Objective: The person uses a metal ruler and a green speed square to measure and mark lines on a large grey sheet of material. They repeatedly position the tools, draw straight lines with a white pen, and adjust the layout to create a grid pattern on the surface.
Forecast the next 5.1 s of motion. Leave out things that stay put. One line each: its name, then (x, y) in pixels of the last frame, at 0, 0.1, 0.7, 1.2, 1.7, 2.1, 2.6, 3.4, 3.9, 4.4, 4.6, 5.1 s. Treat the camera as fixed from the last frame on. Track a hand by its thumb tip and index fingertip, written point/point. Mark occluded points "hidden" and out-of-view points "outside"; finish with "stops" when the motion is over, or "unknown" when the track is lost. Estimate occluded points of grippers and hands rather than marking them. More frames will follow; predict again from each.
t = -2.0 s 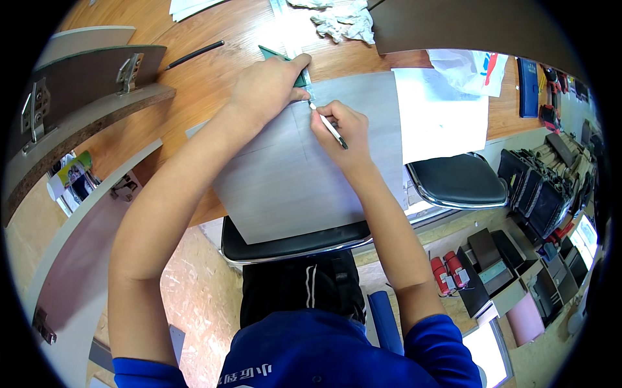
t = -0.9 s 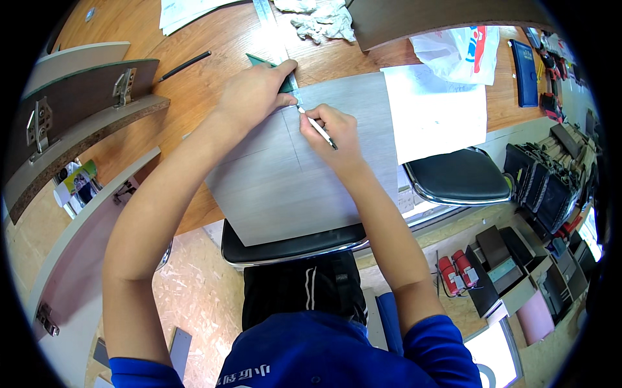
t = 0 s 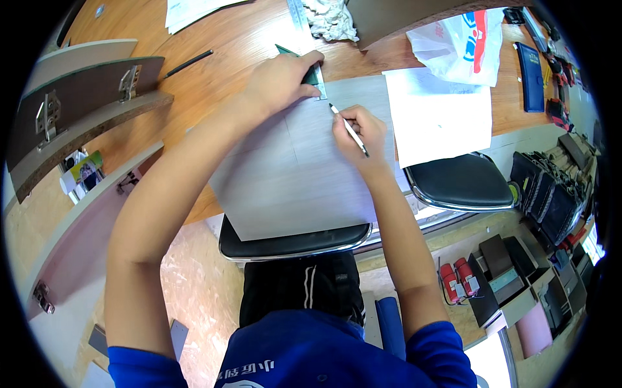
combination square with metal ruler and green head: (304, 45) (291, 46) (203, 152) (227, 187) (244, 158) (254, 140) (256, 134) (234, 152) (219, 180) (221, 177) (212, 179) (208, 181)
white pen with black tip: (349, 130) (347, 132) (358, 125) (370, 119) (326, 170) (341, 141) (343, 125) (323, 196) (303, 224) (299, 217) (301, 216) (305, 216)
left hand: (316, 91)/(317, 60) (301, 93)/(302, 61) (233, 201)/(223, 167) (273, 218)/(253, 193) (287, 176)/(267, 152) (278, 159)/(263, 133) (213, 163)/(201, 148) (239, 233)/(238, 198) (250, 217)/(252, 210) (248, 211)/(250, 209) (239, 210)/(248, 212) (217, 202)/(223, 201)
right hand: (335, 115)/(341, 118) (334, 118)/(340, 121) (345, 110)/(350, 112) (359, 102)/(354, 95) (303, 168)/(300, 156) (319, 132)/(317, 123) (317, 113)/(319, 108) (304, 176)/(304, 170) (277, 219)/(277, 203) (273, 215)/(271, 197) (274, 215)/(272, 196) (284, 219)/(276, 202)

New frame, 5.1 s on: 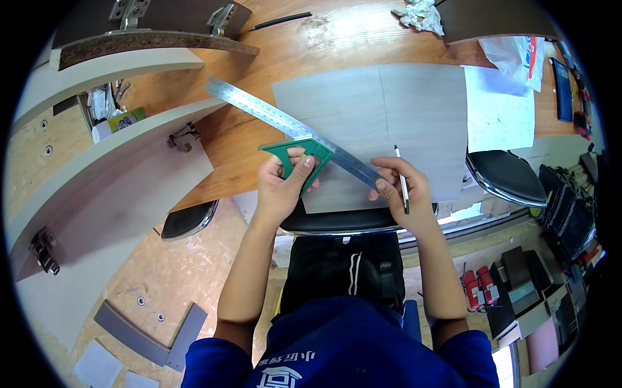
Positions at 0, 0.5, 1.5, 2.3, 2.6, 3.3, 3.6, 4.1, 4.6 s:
combination square with metal ruler and green head: (299, 133) (303, 142) (290, 160) (290, 159) (294, 159) stops
white pen with black tip: (401, 179) (372, 181) (351, 181) (326, 174) (332, 174) (332, 177) (331, 177) (334, 178) (336, 175)
left hand: (308, 156)/(311, 158) (321, 174)/(322, 176) (292, 179)/(298, 180) (262, 169)/(273, 172) (267, 170)/(276, 171) (264, 168)/(276, 175) (265, 169)/(277, 176) (267, 171)/(279, 172) (264, 170)/(277, 167)
right hand: (379, 181)/(372, 164) (350, 180)/(353, 181) (316, 188)/(338, 186) (298, 182)/(321, 175) (301, 180)/(326, 174) (300, 183)/(326, 178) (300, 182)/(324, 178) (301, 183)/(328, 177) (302, 183)/(328, 172)

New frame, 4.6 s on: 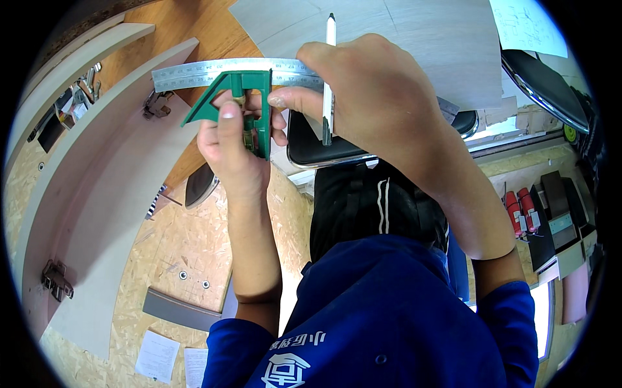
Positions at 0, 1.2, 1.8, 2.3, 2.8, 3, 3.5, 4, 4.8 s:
combination square with metal ruler and green head: (268, 73) (274, 71) (270, 47) (264, 21) (258, 18) (256, 17) (257, 17) (261, 20) (267, 21)
white pen with black tip: (329, 80) (330, 75) (333, 35) (340, 25) (334, 22) (330, 22) (342, 24) (348, 26) (352, 27)
left hand: (224, 100)/(248, 91) (242, 93)/(262, 91) (229, 78)/(248, 71) (241, 47)/(254, 44) (236, 44)/(248, 49) (243, 46)/(249, 60) (260, 42)/(231, 27) (272, 47)/(253, 27) (300, 46)/(281, 23)
right hand: (281, 101)/(319, 79) (285, 97)/(325, 76) (296, 57)/(281, 18) (330, 36)/(309, 15) (330, 32)/(307, 15) (328, 30)/(305, 14) (337, 31)/(320, 21) (338, 32)/(324, 24) (341, 33)/(328, 26)

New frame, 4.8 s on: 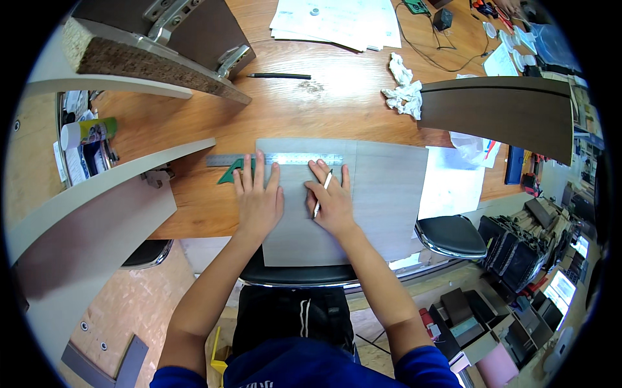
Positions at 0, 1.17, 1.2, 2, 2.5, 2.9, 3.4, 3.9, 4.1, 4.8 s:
white pen with black tip: (323, 193) (289, 147) (286, 145) (404, 172) (384, 157) (291, 143) (288, 139) (277, 138) stops
right hand: (313, 194)/(308, 187) (278, 146)/(279, 143) (275, 145)/(277, 142) (402, 163)/(396, 157) (378, 149)/(370, 146) (283, 147)/(284, 147) (278, 144)/(279, 145) (269, 143)/(271, 146) stops

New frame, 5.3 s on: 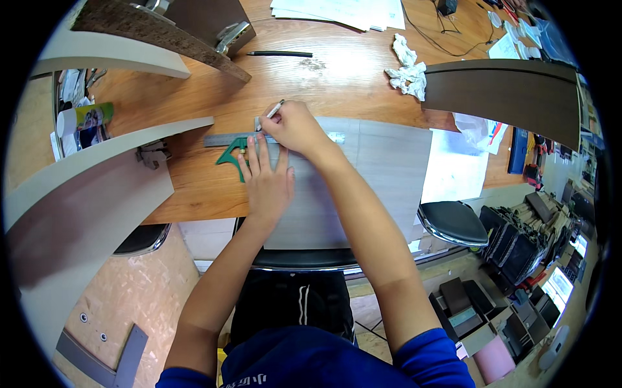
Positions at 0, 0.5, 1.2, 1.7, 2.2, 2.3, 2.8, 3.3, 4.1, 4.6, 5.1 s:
white pen with black tip: (271, 113) (265, 117) (293, 112) (296, 108) (297, 107) (298, 106) (289, 110) (290, 113) (281, 111) (338, 114) (315, 110)
right hand: (266, 120)/(271, 125) (260, 122)/(265, 124) (281, 112)/(280, 115) (288, 108)/(287, 103) (288, 107)/(286, 105) (289, 107)/(286, 105) (282, 111)/(280, 103) (281, 112)/(279, 103) (272, 116)/(276, 118) (328, 120)/(330, 123) (306, 116)/(313, 120)

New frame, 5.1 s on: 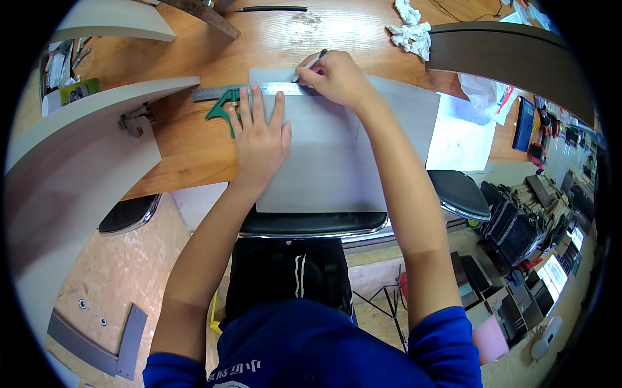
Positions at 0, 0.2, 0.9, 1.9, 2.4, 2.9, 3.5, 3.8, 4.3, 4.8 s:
white pen with black tip: (310, 65) (360, 72) (378, 79) (373, 90) (373, 86) (373, 84) (372, 85) (372, 87) (370, 85) (401, 105)
left hand: (286, 124)/(281, 94) (287, 124)/(282, 94) (282, 122)/(278, 94) (289, 122)/(286, 94) (291, 122)/(286, 93) (291, 122)/(286, 94) (291, 122)/(286, 93) (291, 122)/(286, 93) (287, 122)/(283, 93) (260, 125)/(270, 109)
right hand: (301, 71)/(308, 76) (344, 76)/(345, 80) (366, 77)/(362, 79) (356, 87)/(355, 85) (356, 84)/(365, 89) (355, 82)/(364, 87) (355, 83)/(363, 89) (355, 84)/(363, 89) (355, 84)/(360, 88) (393, 93)/(384, 87)

